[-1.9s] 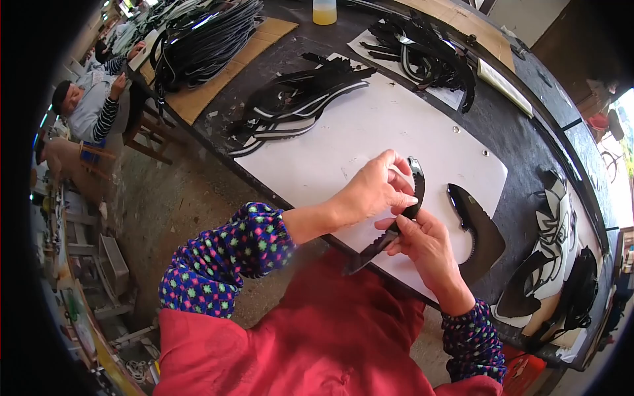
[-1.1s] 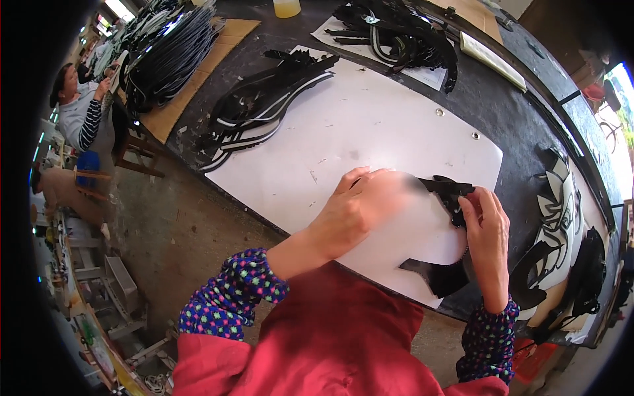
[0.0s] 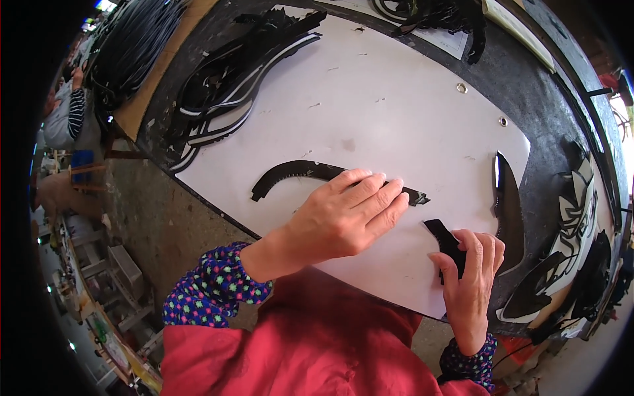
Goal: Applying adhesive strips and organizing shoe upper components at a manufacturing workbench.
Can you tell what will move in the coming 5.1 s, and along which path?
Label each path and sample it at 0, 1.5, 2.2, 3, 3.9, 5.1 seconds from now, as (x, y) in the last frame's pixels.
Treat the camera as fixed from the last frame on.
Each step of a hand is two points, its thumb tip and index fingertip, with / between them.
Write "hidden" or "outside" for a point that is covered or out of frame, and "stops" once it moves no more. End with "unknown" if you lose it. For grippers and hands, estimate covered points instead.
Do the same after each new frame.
curved black shoe trim strip: (335, 173) (326, 189) (324, 182) (329, 185) stops
glossy black U-shaped heel piece: (498, 265) (494, 211) (499, 214) (495, 223) (494, 224) (504, 194)
left hand: (381, 206)/(400, 194) (375, 221)/(387, 212) (370, 219)/(385, 208) (390, 239)/(391, 228) (374, 230)/(378, 227) (374, 221)/(391, 213)
right hand: (438, 258)/(458, 233) (430, 216)/(438, 219) (439, 232)/(446, 230) (421, 235)/(428, 231) (415, 242)/(423, 239) (448, 220)/(454, 222)

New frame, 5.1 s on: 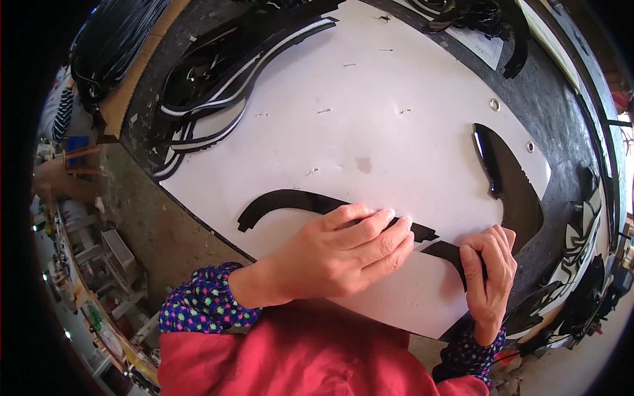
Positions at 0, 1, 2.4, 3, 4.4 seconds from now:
curved black shoe trim strip: (335, 206) (332, 206) (335, 206) (335, 206) (329, 191)
left hand: (384, 245)/(404, 239) (384, 246)/(401, 240) (386, 249)/(407, 238) (391, 242)/(396, 238) (311, 209)/(357, 200)
right hand: (462, 248)/(467, 250) (455, 241)/(462, 248) (455, 239)/(461, 244) (455, 240)/(460, 244) (459, 233)/(472, 211)

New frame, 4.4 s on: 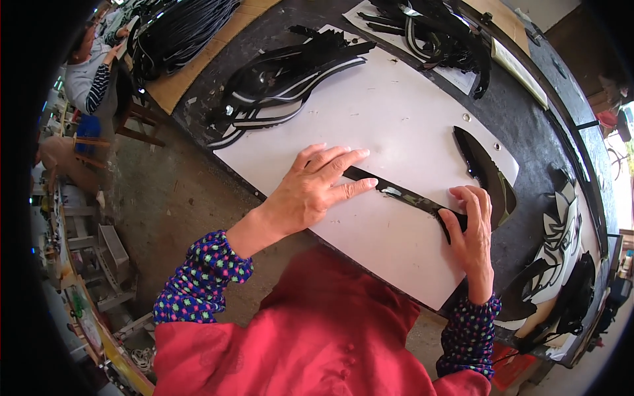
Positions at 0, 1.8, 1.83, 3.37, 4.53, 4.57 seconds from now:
curved black shoe trim strip: (352, 172) (347, 163) (347, 162) (345, 159) (330, 153) (332, 152)
glossy black U-shaped heel piece: (500, 206) (488, 202) stops
left hand: (337, 185)/(372, 179) (383, 222)/(400, 206) (384, 222)/(401, 206) (376, 211)/(398, 194) (352, 190)/(357, 194) (349, 187)/(356, 192)
right hand: (447, 211)/(455, 193) (425, 225)/(421, 196) (425, 226)/(421, 197) (427, 220)/(427, 198) (393, 135)/(399, 101) (395, 134)/(402, 102)

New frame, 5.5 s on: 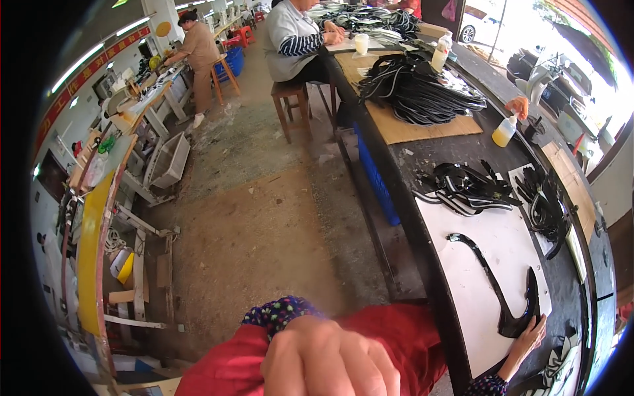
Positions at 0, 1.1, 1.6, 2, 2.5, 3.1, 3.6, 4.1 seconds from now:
curved black shoe trim strip: (482, 259) (511, 224) hidden hidden hidden hidden hidden hidden
glossy black U-shaped heel piece: (521, 322) (496, 120) (476, 27) hidden hidden hidden hidden hidden
left hand: outside (494, 149)/(495, 134) (469, 34)/(479, 23) (484, 126)/(484, 112) (481, 289)/(488, 283) (476, 294)/(482, 287) (481, 204)/(485, 184) (479, 200)/(480, 181)
right hand: (534, 318)/(546, 314) (533, 337)/(539, 328) (465, 358)/(467, 349) (415, 371)/(413, 361) (404, 378)/(406, 369) (413, 377)/(417, 369) (463, 322)/(466, 308) (485, 199)/(479, 212)

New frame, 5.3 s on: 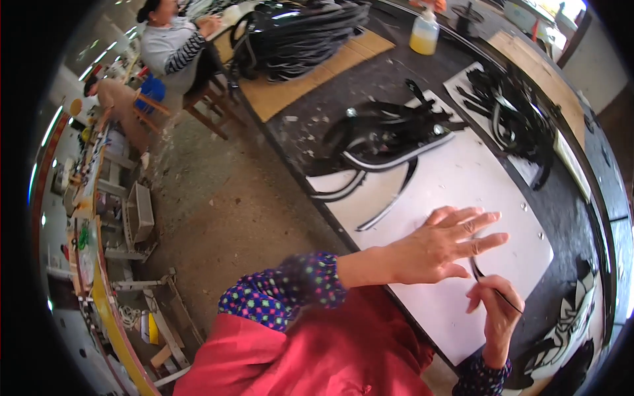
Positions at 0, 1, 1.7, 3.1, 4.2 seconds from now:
curved black shoe trim strip: (478, 272) (455, 269) (440, 256) (430, 241) (428, 241)
glossy black U-shaped heel piece: hidden (546, 366) (505, 310) (534, 274) (534, 272)
left hand: (470, 259)/(490, 240) (452, 293)/(468, 294) (462, 284)/(473, 276) (454, 273)/(470, 268) (457, 274)/(469, 269)
right hand: (485, 288)/(482, 282) (529, 368)/(559, 360) (509, 298)/(520, 280) (490, 287)/(495, 289) (491, 285)/(497, 289)

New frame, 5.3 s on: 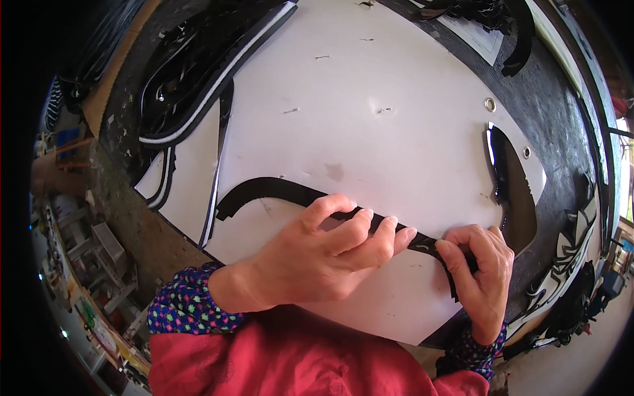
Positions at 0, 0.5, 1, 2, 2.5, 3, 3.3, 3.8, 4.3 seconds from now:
curved black shoe trim strip: (317, 199) (319, 199) (320, 198) (321, 187) (320, 183) (314, 178) (316, 179) (377, 251) hidden
glossy black U-shaped heel piece: (520, 228) (522, 233) (519, 232) (516, 249) (520, 263) (517, 263) (496, 225) (568, 330) hidden
left hand: (376, 238)/(391, 234) (370, 241)/(395, 233) (382, 245)/(407, 235) (359, 256)/(392, 238) (340, 250)/(370, 235) (341, 247)/(368, 233) (324, 226)/(353, 218) unknown
right hand: (441, 242)/(451, 248) (440, 243)/(451, 247) (439, 241)/(451, 247) (429, 259)/(433, 237) (456, 173)/(452, 110) (437, 156)/(441, 99) (520, 184)/(547, 168) unknown

